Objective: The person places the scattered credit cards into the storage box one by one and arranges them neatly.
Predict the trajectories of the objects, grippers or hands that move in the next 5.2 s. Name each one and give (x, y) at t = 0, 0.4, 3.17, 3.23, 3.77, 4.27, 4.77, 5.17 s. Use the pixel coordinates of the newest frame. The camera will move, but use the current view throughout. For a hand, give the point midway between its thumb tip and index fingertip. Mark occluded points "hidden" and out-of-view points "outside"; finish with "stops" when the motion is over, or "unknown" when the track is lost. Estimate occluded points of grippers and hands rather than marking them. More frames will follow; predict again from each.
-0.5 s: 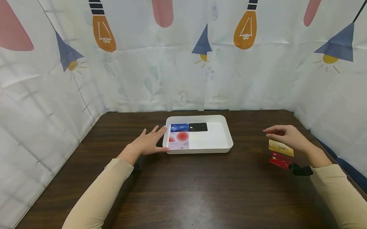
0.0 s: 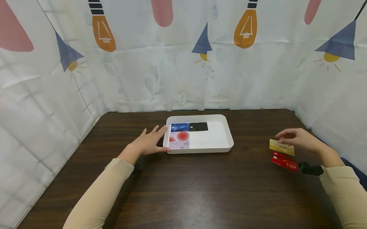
gold credit card: (282, 148) (282, 148) hidden hidden (281, 139) (278, 130) (265, 126) (255, 126)
right hand: (275, 141) (282, 146) unknown

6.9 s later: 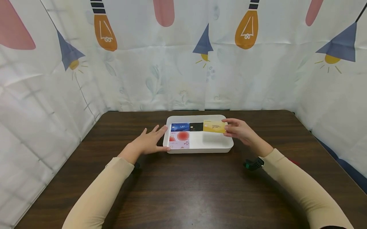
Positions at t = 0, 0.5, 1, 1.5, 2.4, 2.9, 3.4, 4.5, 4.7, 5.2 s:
gold credit card: (214, 127) (204, 128) (201, 131) (201, 134) stops
right hand: (219, 125) (208, 126) (204, 129) (203, 130) (201, 136) (201, 136) (201, 137) (206, 132) (212, 133) (231, 138)

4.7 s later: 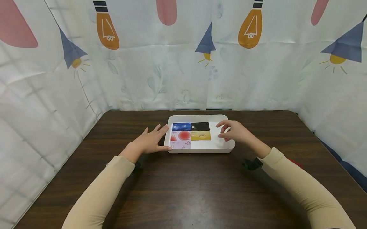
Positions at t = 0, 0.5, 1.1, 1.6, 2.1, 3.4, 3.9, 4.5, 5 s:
red VIP credit card: (296, 163) (296, 163) (296, 163) (296, 163) (296, 163) (289, 163) (290, 162) (292, 151) (292, 143)
right hand: (214, 133) (233, 139) (260, 151) (276, 158) (280, 161) (290, 164) (289, 160) (294, 146) (296, 139)

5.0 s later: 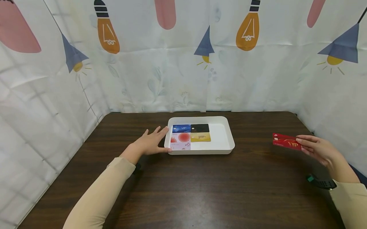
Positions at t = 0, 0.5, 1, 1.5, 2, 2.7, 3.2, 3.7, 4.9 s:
red VIP credit card: (287, 142) (278, 136) (262, 132) (245, 130) (224, 131) (209, 134) (204, 139) (203, 144) (202, 145)
right hand: (295, 139) (285, 133) (269, 129) (250, 126) (227, 126) (211, 130) (205, 135) (203, 141) (203, 146)

